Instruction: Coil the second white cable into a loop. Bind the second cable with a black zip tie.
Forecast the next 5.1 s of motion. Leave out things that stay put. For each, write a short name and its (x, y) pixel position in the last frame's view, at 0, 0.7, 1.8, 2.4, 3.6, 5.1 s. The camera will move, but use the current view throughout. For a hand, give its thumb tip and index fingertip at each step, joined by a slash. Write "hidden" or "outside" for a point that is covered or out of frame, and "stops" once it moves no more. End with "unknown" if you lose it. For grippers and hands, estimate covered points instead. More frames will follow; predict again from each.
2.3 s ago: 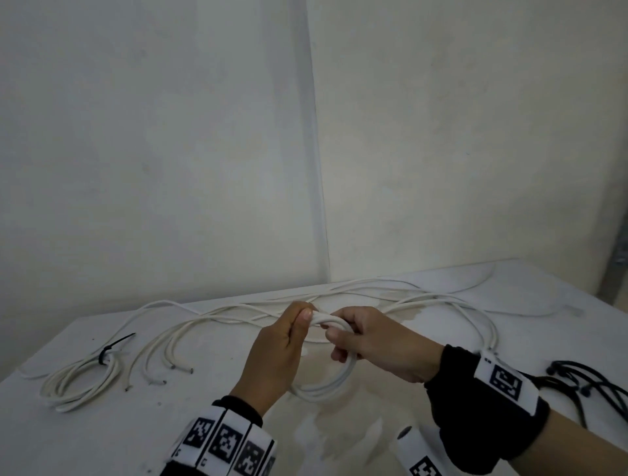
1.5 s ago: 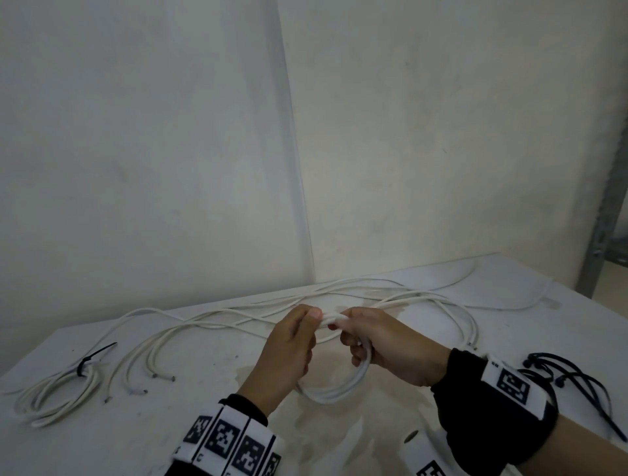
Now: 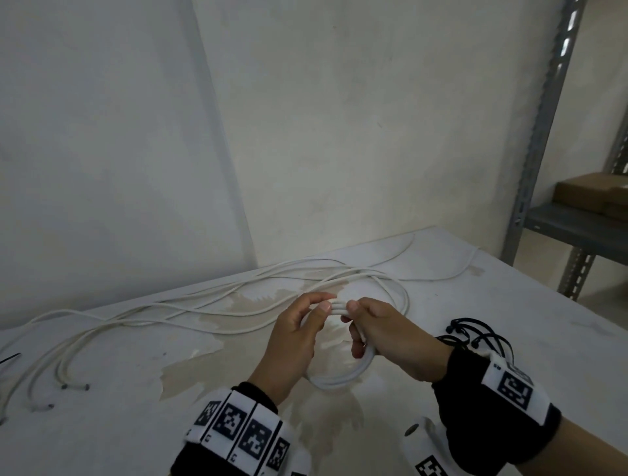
white cable: (339, 345) (361, 341) (261, 341) (242, 357) (245, 371) (221, 377)
black zip tie: hidden (497, 349) (263, 333) (243, 329) (227, 312) (208, 322)
left hand: (326, 300)/(339, 298) (340, 296)/(356, 294) (233, 301)/(246, 294) (230, 317)/(228, 300) (222, 315)/(234, 307) (194, 311)/(209, 312)
right hand: (346, 296)/(339, 320) (479, 334)/(495, 332) (282, 334)/(282, 329) (254, 328)/(266, 329) (229, 321)/(225, 336) (213, 324)/(217, 347)

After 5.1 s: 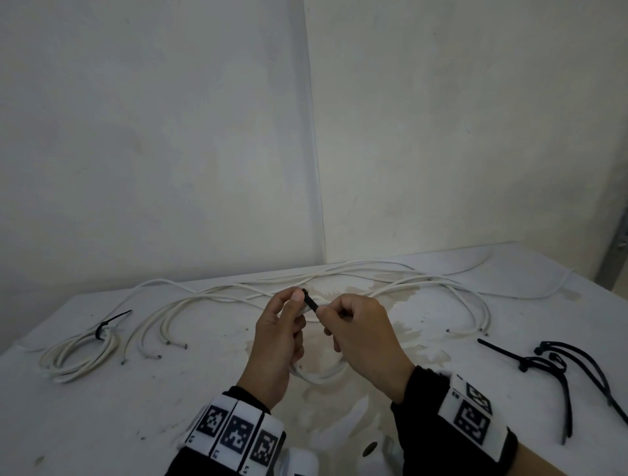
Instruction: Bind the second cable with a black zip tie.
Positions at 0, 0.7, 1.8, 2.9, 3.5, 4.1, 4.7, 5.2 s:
white cable: (318, 353) (317, 352) (321, 359) (333, 354) (322, 343) (293, 336) (230, 346) (184, 347)
black zip tie: (311, 302) (306, 303) (320, 317) (335, 273) (316, 268) (305, 269) (245, 284) (198, 288)
left hand: (298, 291)/(310, 294) (293, 293)/(308, 293) (303, 300)/(317, 296) (326, 300)/(332, 302) (311, 290)/(310, 281) (264, 324)/(274, 327) (201, 328)/(205, 308) (156, 333)/(165, 318)
right hand: (316, 305)/(322, 326) (314, 305)/(319, 327) (303, 285)/(302, 295) (323, 261)/(333, 278) (323, 279)/(316, 294) (308, 294)/(297, 307) (245, 313)/(237, 303) (182, 329)/(197, 299)

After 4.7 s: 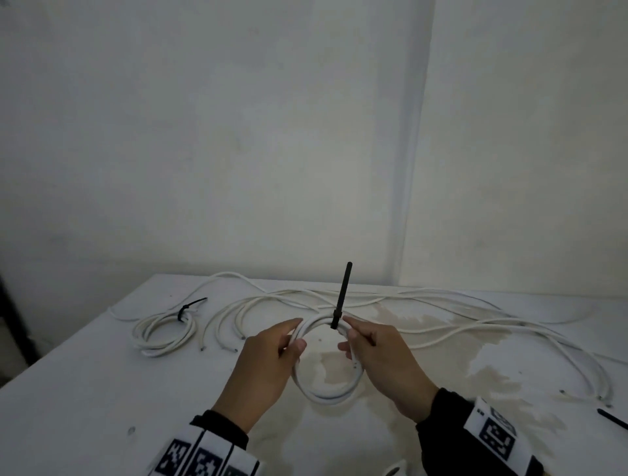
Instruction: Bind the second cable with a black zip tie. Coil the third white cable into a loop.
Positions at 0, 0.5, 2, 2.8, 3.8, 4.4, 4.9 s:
white cable: (328, 358) (275, 348) (173, 326) (164, 331) stops
black zip tie: (342, 295) (290, 290) (187, 304) stops
white cable: (260, 298) (260, 298) (260, 298) (281, 295) (344, 332) (400, 314) (417, 364)
left hand: (303, 334)/(304, 313) (251, 328)/(257, 314) (173, 305)/(168, 297) (217, 326)/(214, 327) (271, 280)/(284, 288) (382, 296)/(403, 313) (441, 309)/(452, 341)
right hand: (347, 327)/(335, 314) (278, 330)/(289, 301) (310, 313)/(315, 307) (337, 309)/(342, 309) (427, 337)/(418, 337) (428, 330)/(434, 340) (435, 293)/(430, 308)

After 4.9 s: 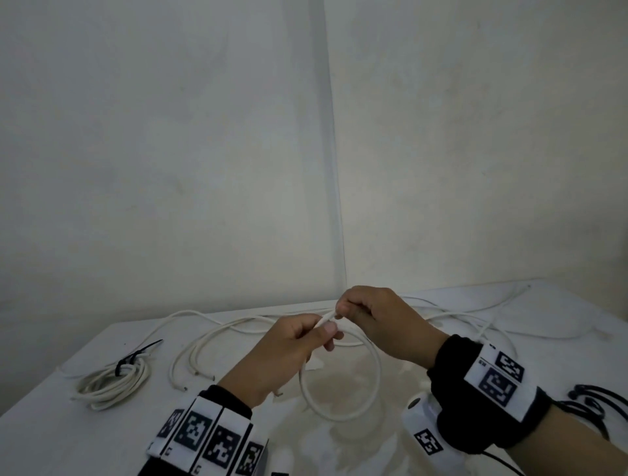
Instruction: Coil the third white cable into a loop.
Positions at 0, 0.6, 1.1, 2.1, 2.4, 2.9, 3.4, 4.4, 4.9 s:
white cable: (339, 368) (323, 362) (308, 359) (321, 355) (329, 359) (308, 361) (313, 371) (310, 378) (308, 380)
left hand: (332, 317)/(341, 342) (312, 325)/(314, 341) (299, 326)/(301, 333) (288, 349)/(296, 349) (318, 350)/(310, 349) (289, 341)/(279, 345) (301, 341)/(305, 359) (296, 338)/(302, 366) (298, 346)/(298, 374)
right hand: (335, 303)/(334, 317) (320, 318)/(322, 341) (307, 317)/(308, 338) (319, 309)/(323, 327) (322, 308)/(326, 327) (317, 318)/(322, 338) (330, 325)/(330, 337) (315, 336)/(314, 347) (322, 338)/(309, 340)

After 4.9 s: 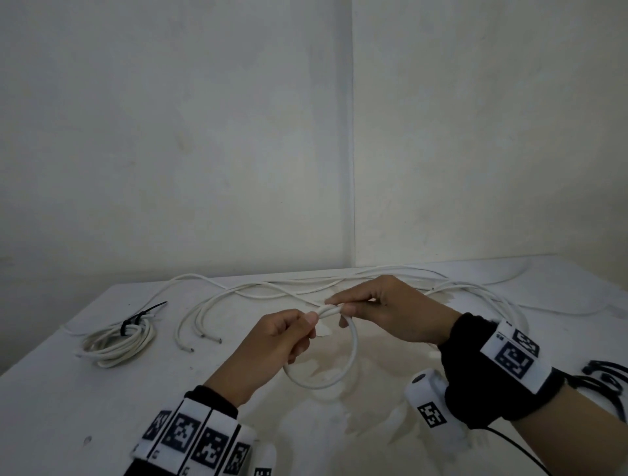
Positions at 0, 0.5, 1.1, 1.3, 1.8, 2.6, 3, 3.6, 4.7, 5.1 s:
white cable: (322, 347) (270, 300) (270, 299) (277, 311) (311, 333) (297, 314) (308, 314) (316, 322) (266, 294) (251, 289)
left hand: (313, 313)/(313, 341) (244, 274)/(247, 295) (254, 273)/(256, 294) (270, 283)/(268, 303) (299, 291)/(305, 323) (274, 267)/(277, 299) (281, 286)/(279, 316) (287, 280)/(307, 306) (230, 264)/(244, 285) (211, 266)/(228, 282)
right hand: (337, 306)/(324, 307) (378, 290)/(376, 295) (326, 346)/(320, 356) (303, 343)/(296, 355) (301, 305)/(305, 303) (314, 274)/(305, 300) (316, 272)/(317, 294) (319, 276)/(325, 298) (369, 270)/(361, 280) (320, 331)/(305, 301)

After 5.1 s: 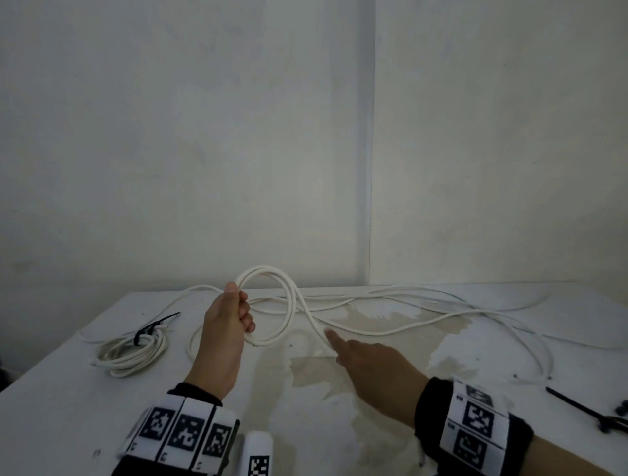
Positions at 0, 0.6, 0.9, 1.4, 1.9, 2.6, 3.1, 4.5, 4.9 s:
white cable: (268, 306) (298, 317) (298, 319) (299, 321) (333, 384) (332, 378) (341, 375) (343, 375) (356, 385)
left hand: (229, 282)/(246, 299) (270, 291)/(285, 313) (276, 294)/(289, 317) (275, 294)/(287, 317) (321, 335)/(322, 366) (315, 324)/(323, 351) (329, 321)/(321, 352) (324, 317)/(327, 350) (337, 321)/(348, 359)
right hand: (336, 353)/(321, 321) (320, 384)/(330, 380) (365, 441)/(357, 428) (324, 382)/(332, 376) (317, 359)/(346, 354) (339, 311)/(335, 351) (338, 314)/(351, 345) (355, 316)/(355, 341) (362, 298)/(367, 314)

